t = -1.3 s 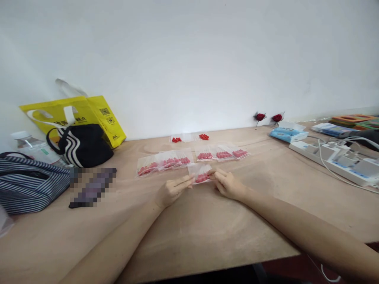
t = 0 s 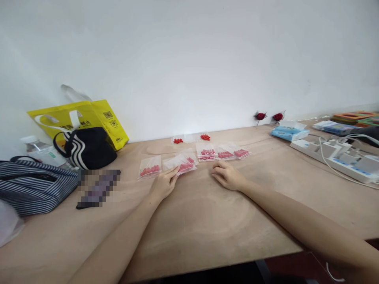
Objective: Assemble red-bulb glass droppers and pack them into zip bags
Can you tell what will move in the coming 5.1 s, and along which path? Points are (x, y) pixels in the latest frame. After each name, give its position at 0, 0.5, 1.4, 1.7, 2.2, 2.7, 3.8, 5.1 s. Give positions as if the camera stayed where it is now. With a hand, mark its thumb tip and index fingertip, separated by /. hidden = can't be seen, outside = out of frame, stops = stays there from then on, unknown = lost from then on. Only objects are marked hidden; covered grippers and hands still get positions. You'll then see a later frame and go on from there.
clear zip bag of red-bulb droppers: (178, 165) (195, 176) (205, 177) (204, 176) (205, 175) stops
left hand: (176, 175)/(181, 169) (184, 179)/(194, 172) (202, 190)/(206, 181) (199, 187)/(204, 178) (200, 184)/(207, 177) (197, 189)/(199, 184) (197, 183)/(197, 185) (197, 183)/(199, 185)
right hand: (215, 176)/(213, 176) (214, 184)/(210, 173) (214, 188)/(215, 189) (214, 188)/(216, 188) (216, 184)/(216, 186) (218, 179)/(219, 183) (213, 180)/(213, 181) (214, 176)/(217, 178)

